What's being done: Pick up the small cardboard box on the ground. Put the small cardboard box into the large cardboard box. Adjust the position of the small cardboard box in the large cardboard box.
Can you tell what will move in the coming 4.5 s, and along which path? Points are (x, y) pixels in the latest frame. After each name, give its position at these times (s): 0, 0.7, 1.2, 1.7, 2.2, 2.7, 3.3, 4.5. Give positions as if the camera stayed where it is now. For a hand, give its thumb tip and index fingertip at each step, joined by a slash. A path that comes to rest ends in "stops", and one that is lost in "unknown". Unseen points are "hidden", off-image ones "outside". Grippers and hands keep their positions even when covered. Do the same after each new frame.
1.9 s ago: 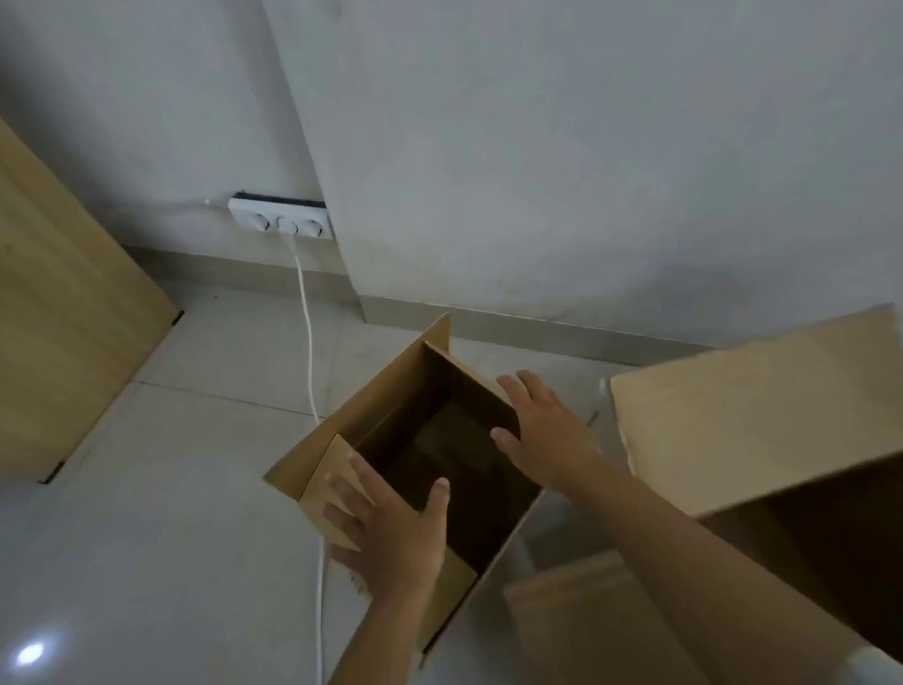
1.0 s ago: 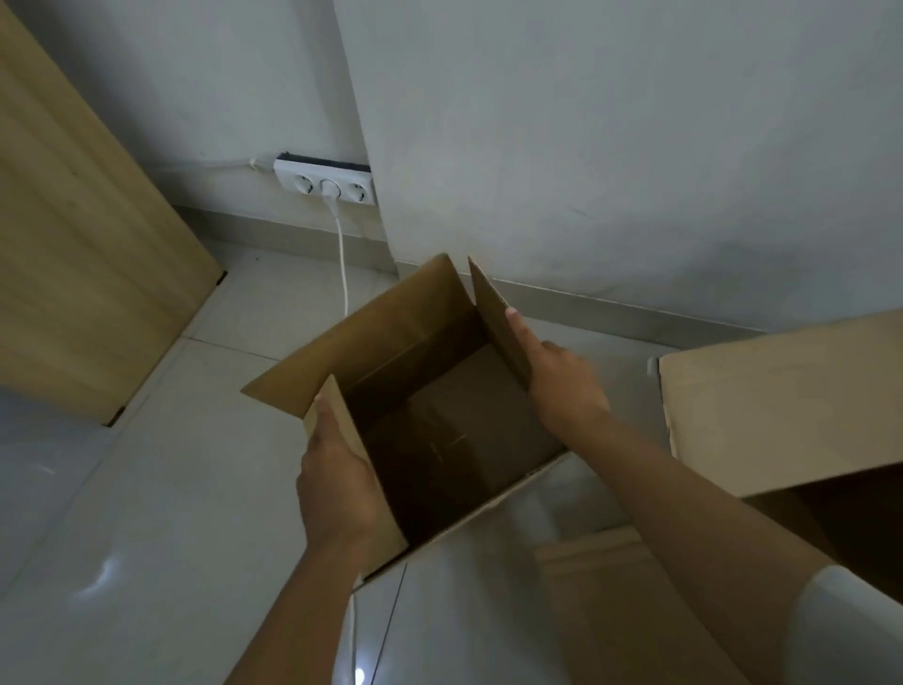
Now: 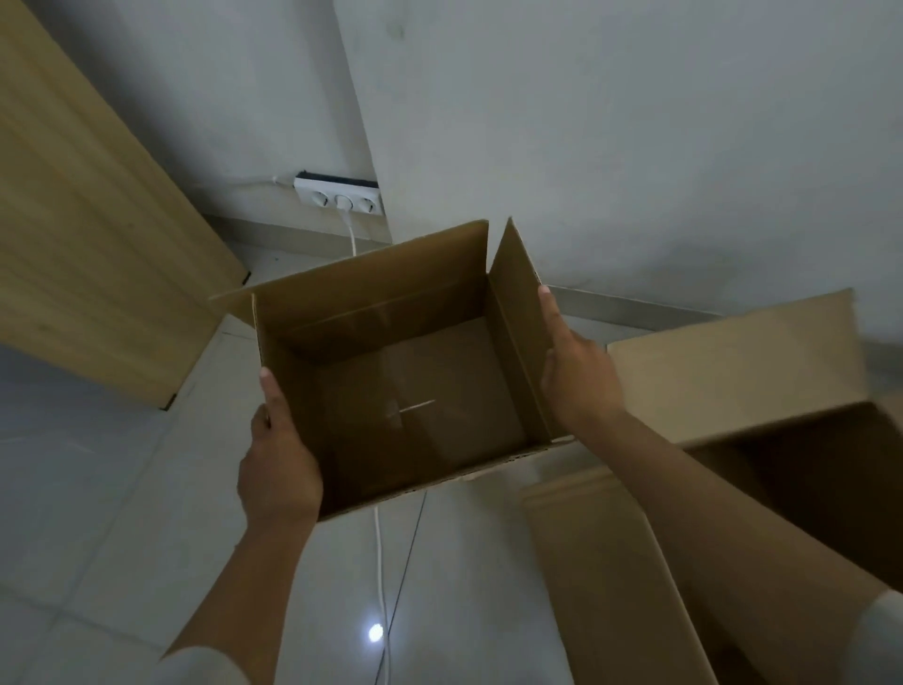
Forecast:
small cardboard box: (402, 370) (888, 470) outside outside outside (868, 598) (865, 615) (865, 615)
large cardboard box: (741, 508) (741, 508) (741, 508) (741, 508) (741, 508) (741, 508) (741, 508) (886, 640)
left hand: (297, 440)/(256, 366) (580, 533)/(552, 378) outside outside (840, 674)/(817, 600) (784, 633)/(763, 571) (751, 638)/(726, 583) (736, 626)/(698, 576)
right hand: (549, 360)/(549, 280) outside outside outside outside outside outside outside

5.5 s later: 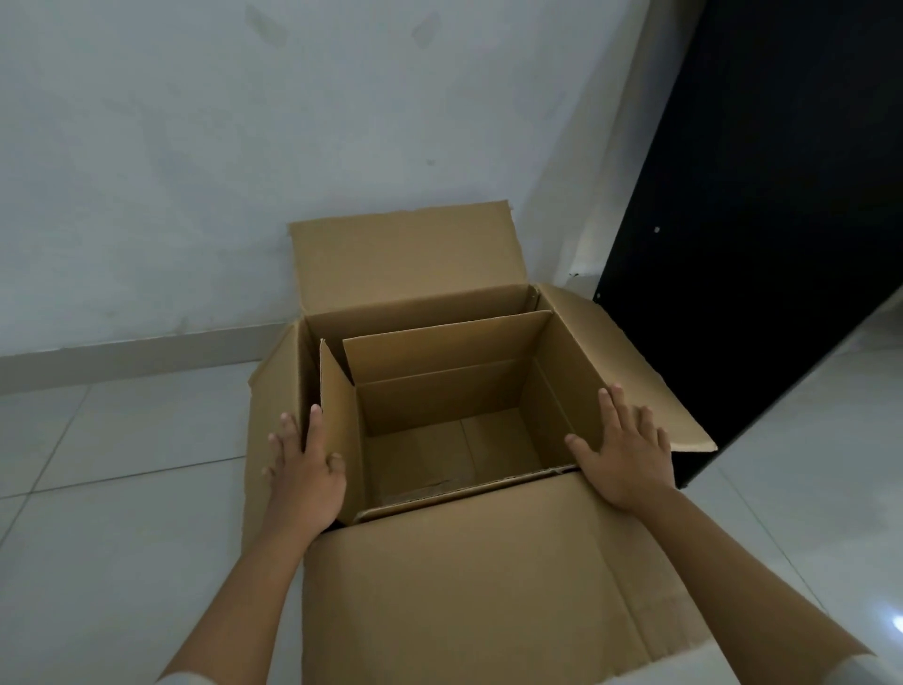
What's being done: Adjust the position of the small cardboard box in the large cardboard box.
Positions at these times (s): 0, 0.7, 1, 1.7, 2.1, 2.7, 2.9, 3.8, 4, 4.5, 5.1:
small cardboard box: (454, 417) (476, 400) (486, 381) (495, 381) (523, 362) (550, 340) (553, 332) (556, 296) (555, 293) (554, 290) (562, 293)
large cardboard box: (449, 431) (477, 413) (485, 391) (491, 392) (517, 371) (543, 346) (547, 338) (548, 307) stops
left hand: (333, 448)/(309, 400) (350, 450)/(326, 405) (366, 428)/(343, 386) (370, 429)/(351, 387) (413, 404)/(394, 365) (452, 376)/(432, 342) (457, 366)/(437, 330) (468, 327)/(453, 296) (473, 319)/(457, 294) (468, 328)/(449, 295) (481, 325)/(478, 336)
right hand: (569, 430)/(605, 383) (588, 415)/(621, 372) (597, 397)/(639, 358) (638, 395)/(673, 365) (640, 384)/(684, 359) (637, 360)/(658, 337) (635, 349)/(656, 329) (629, 314)/(647, 297) (628, 308)/(645, 293) (624, 306)/(632, 296) (620, 315)/(617, 328)

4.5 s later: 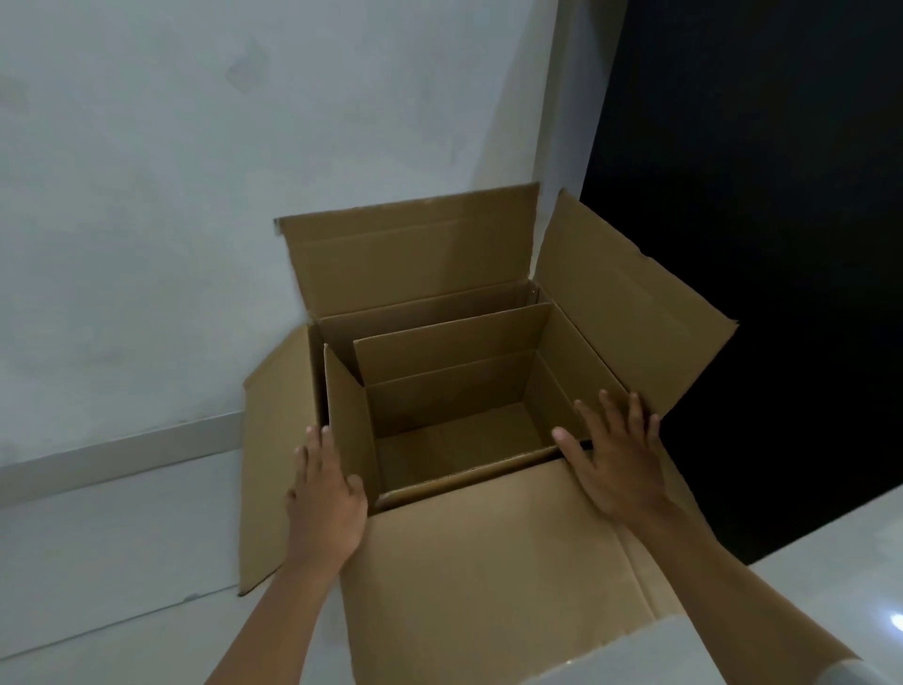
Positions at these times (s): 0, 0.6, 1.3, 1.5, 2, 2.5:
small cardboard box: (468, 401) (478, 404) (481, 403) (487, 399) stops
left hand: (351, 469)/(326, 421) (364, 470)/(366, 479) (371, 459)/(351, 424) (376, 451)/(356, 410) (370, 445)/(352, 401) (333, 482)/(299, 408)
right hand: (556, 430)/(574, 394) (553, 439)/(557, 440) (549, 454)/(542, 435) (550, 456)/(540, 429) (553, 447)/(549, 396) (576, 469)/(583, 386)

